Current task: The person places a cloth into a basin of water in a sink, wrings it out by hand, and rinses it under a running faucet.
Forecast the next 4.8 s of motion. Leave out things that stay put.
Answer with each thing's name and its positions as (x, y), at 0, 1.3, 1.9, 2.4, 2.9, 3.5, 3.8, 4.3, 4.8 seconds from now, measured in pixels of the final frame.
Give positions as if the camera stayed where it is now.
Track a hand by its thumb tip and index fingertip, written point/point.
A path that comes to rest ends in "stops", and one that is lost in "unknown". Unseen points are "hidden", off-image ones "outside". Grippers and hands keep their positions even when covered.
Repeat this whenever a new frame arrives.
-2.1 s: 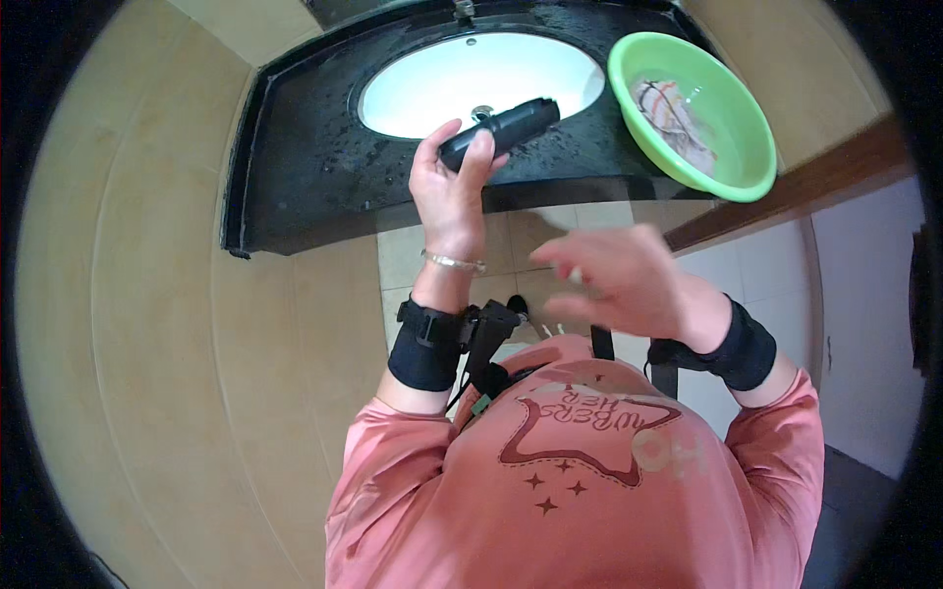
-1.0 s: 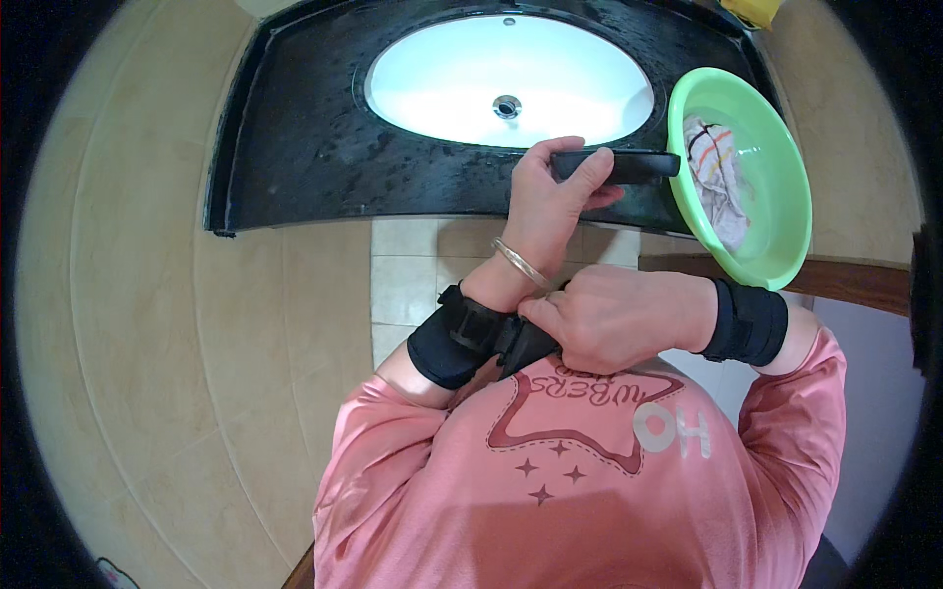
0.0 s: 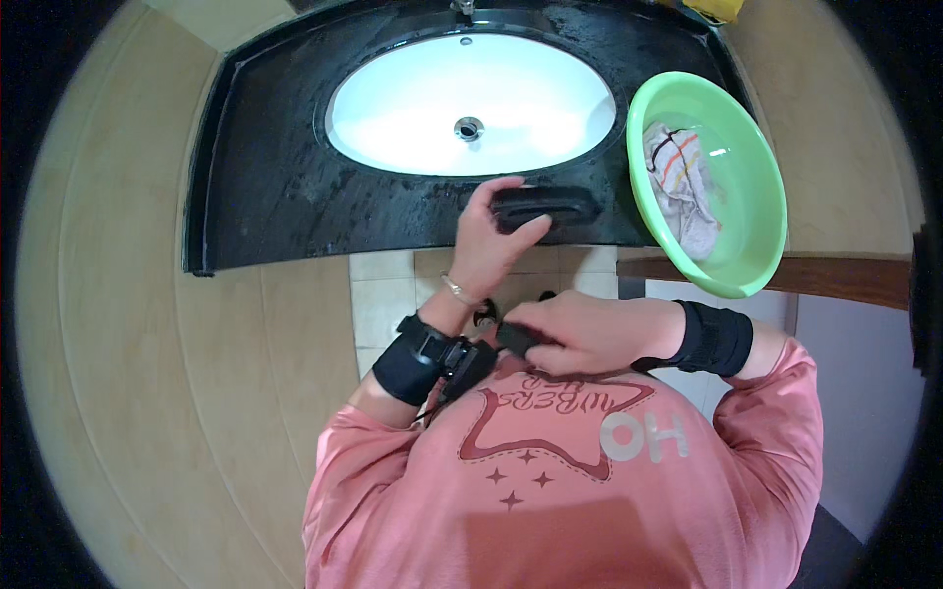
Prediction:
small black cap: hidden hidden hidden hidden hidden hidden hidden (676, 262) (601, 180)
left hand: (544, 223)/(524, 185) (536, 205)/(531, 158) (677, 245)/(692, 200) (682, 275)/(688, 240) (695, 274)/(700, 257) (698, 273)/(710, 264) (702, 277)/(710, 268) (669, 273)/(676, 265) (580, 197)/(589, 192)
right hand: (535, 359)/(521, 339) (571, 180)/(580, 164) (642, 100)/(635, 110) (629, 149)/(624, 165) (639, 182)/(633, 193) (655, 201)/(649, 208) (659, 207)/(654, 214) (659, 200)/(649, 203) (609, 180)/(611, 176)

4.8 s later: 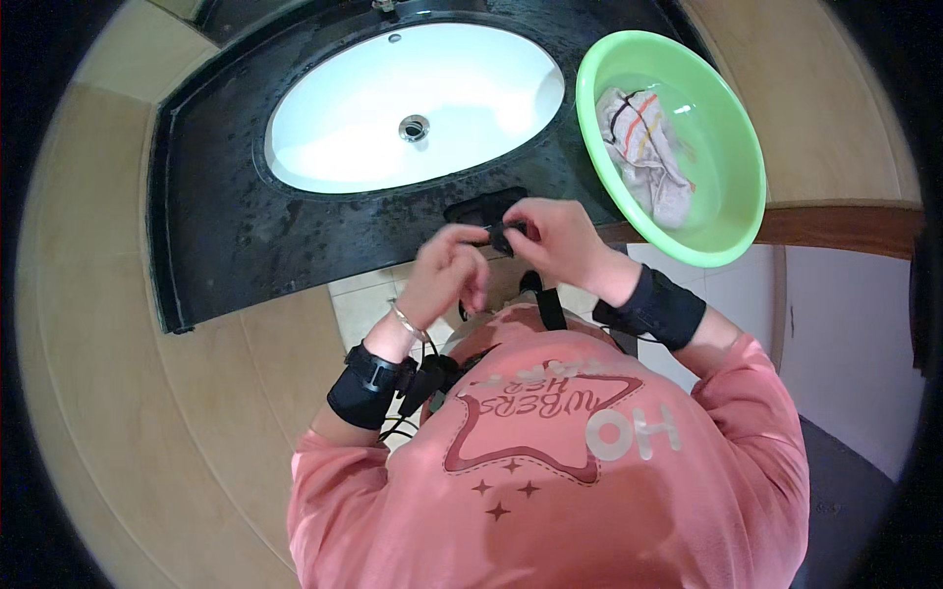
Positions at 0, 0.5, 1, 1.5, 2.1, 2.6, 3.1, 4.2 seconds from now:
green plastic basin: (670, 147) (670, 147) (690, 153) (673, 80) (667, 63) (657, 110) (628, 150) (577, 127)
pale striped cloth: (645, 155) (645, 155) (645, 155) (645, 155) (645, 155) (645, 155) (645, 155) (542, 155)
long black case: (486, 209) (491, 216) (548, 221) (654, 237) (748, 217) (792, 227) (839, 242) (839, 242)
small black cap: (502, 236) (430, 217) hidden hidden hidden hidden hidden hidden
left hand: (476, 267)/(490, 253) (439, 224)/(426, 207) (581, 219)/(580, 201) (699, 236)/(696, 217) (766, 229)/(758, 213) (723, 230)/(720, 243) (652, 162)/(627, 115) (538, 121)/(523, 84)
right hand: (512, 235)/(516, 226) (528, 237)/(538, 232) (791, 255)/(771, 242) (797, 178)/(785, 166) (809, 171)/(797, 157) (829, 198)/(809, 173) (797, 206)/(771, 190) (629, 128)/(624, 100)

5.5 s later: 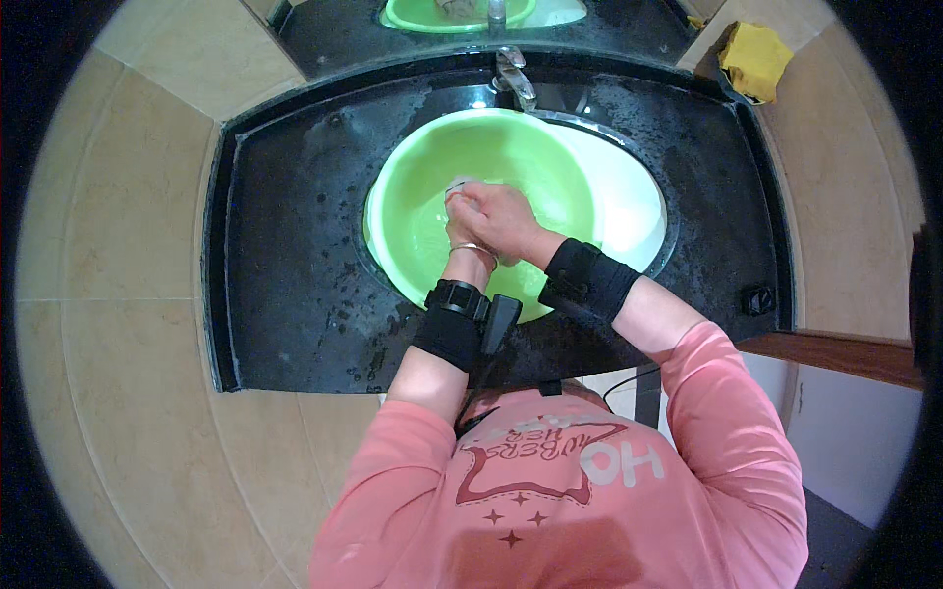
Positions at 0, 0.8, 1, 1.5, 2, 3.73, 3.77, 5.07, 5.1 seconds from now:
pale striped cloth: (463, 194) (457, 217) (456, 225) (441, 211) (431, 250) (512, 226) (513, 224) (532, 215) (533, 215)
left hand: (457, 187)/(480, 185) (411, 197)/(409, 212) (415, 191)/(418, 192) (412, 194)/(396, 180) (473, 279)/(482, 209) (459, 185)/(490, 181) (469, 182)/(494, 178) (497, 186)/(500, 177) (503, 188)/(507, 182)
right hand: (453, 205)/(456, 204) (527, 189)/(540, 195) (526, 215)/(539, 210) (550, 172)/(547, 160) (509, 223)/(501, 221) (501, 222)/(493, 235) (501, 223)/(496, 238) (529, 197)/(498, 226) (525, 205)/(496, 231)

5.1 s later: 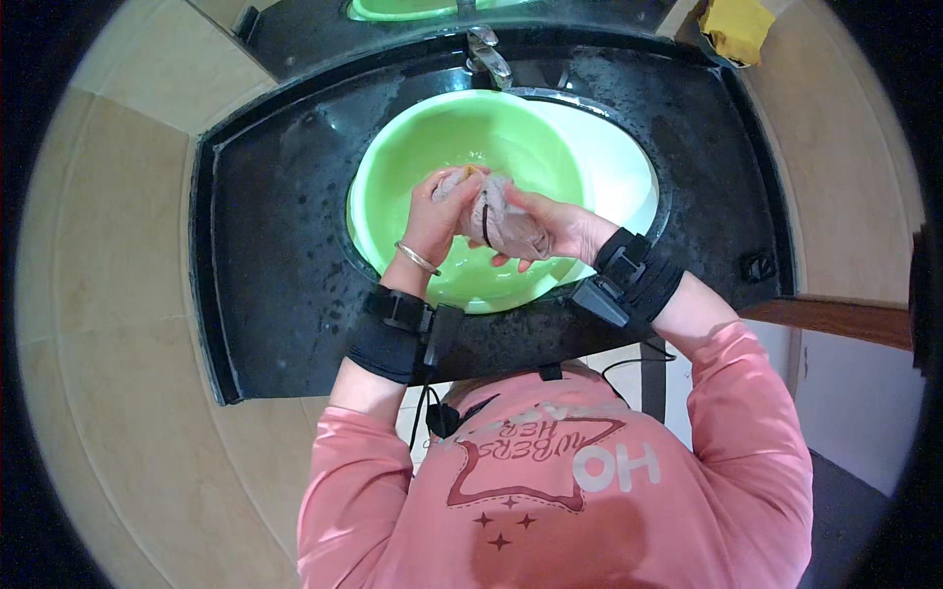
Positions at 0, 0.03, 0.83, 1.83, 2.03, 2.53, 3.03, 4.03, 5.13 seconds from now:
green plastic basin: (469, 202) (469, 202) (469, 202) (469, 202) (469, 202) (468, 198) (473, 187) (427, 147) (492, 194)
pale striped cloth: (494, 215) (492, 216) (490, 210) (488, 196) (500, 198) (596, 216) (668, 211) (693, 209) (460, 42)
left hand: (468, 176)/(472, 166) (475, 178)/(480, 170) (478, 182)/(472, 180) (482, 169)/(473, 175) (489, 171)/(481, 162) (399, 220)/(391, 213) (444, 182)/(439, 158) (470, 194)/(501, 116) (403, 225)/(394, 200)
right hand: (502, 187)/(474, 219) (498, 195)/(472, 225) (479, 246)/(492, 243) (484, 232)/(490, 214) (504, 236)/(505, 221) (592, 249)/(589, 221) (653, 237)/(652, 214) (678, 234)/(677, 214) (494, 58)/(498, 37)

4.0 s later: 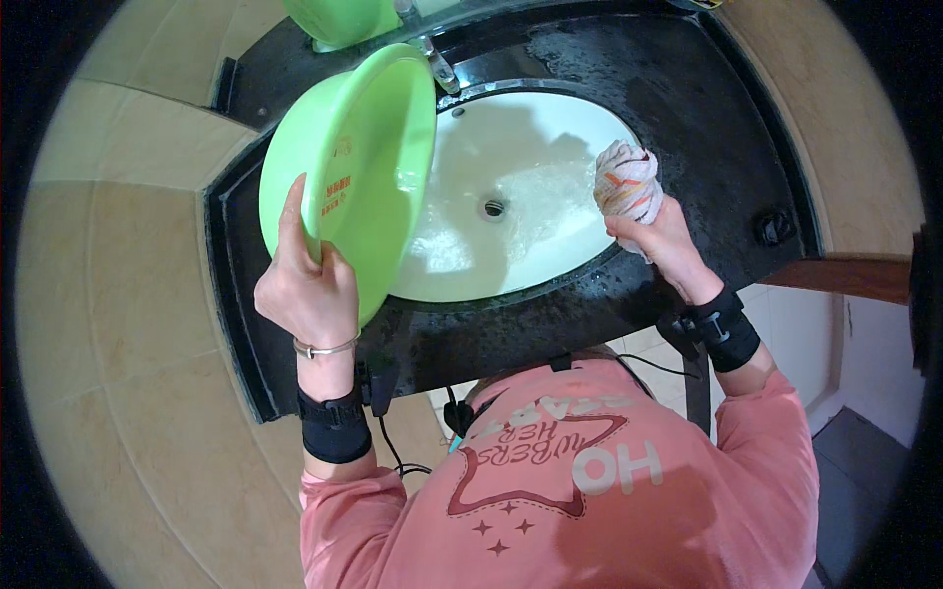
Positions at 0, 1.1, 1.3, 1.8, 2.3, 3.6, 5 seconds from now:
green plastic basin: (354, 180) (406, 210) (415, 211) (415, 205) (346, 196) (252, 223) (392, 228)
pale striped cloth: (628, 188) (345, 75) (345, 77) (342, 83) (358, 54) (369, 65) (412, 233)
left hand: (313, 250)/(300, 178) (334, 262)/(324, 240) (343, 267)/(333, 243) (352, 255)/(338, 229) (294, 225)/(277, 202) (262, 305)/(226, 272) (400, 264)/(374, 220)
right hand: (610, 223)/(610, 198) (379, 80)/(377, 58) (376, 83)/(371, 58) (374, 94)/(372, 69) (392, 72)/(394, 47) (401, 85)/(404, 57) (420, 209)/(446, 208)

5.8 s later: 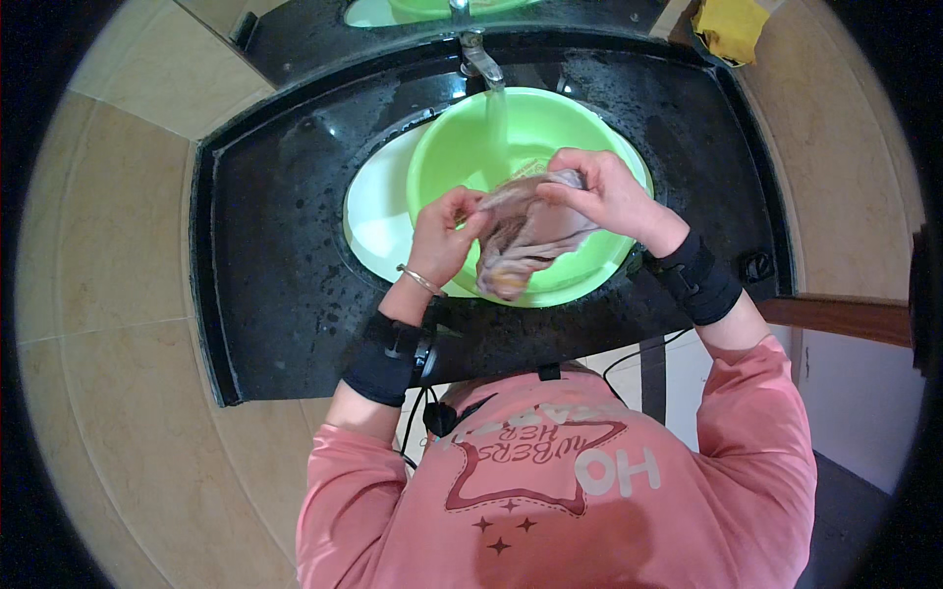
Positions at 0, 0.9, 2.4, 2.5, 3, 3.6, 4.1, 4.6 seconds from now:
pale striped cloth: (528, 228) (535, 216) (568, 175) (555, 187) (560, 199) (534, 183) (496, 215) (488, 208)
left hand: (486, 218)/(488, 204) (469, 232)/(470, 222) (464, 162)/(482, 162) (455, 156)/(472, 158) (450, 246)/(436, 234) (471, 186)/(508, 188) (470, 193)/(497, 177) (468, 190)/(501, 171)
right hand: (547, 197)/(553, 184) (621, 172)/(629, 162) (649, 148)/(652, 146) (641, 171)/(648, 159) (655, 177)/(650, 163) (620, 127)/(615, 110) (558, 228)/(537, 236) (556, 191)/(521, 205)

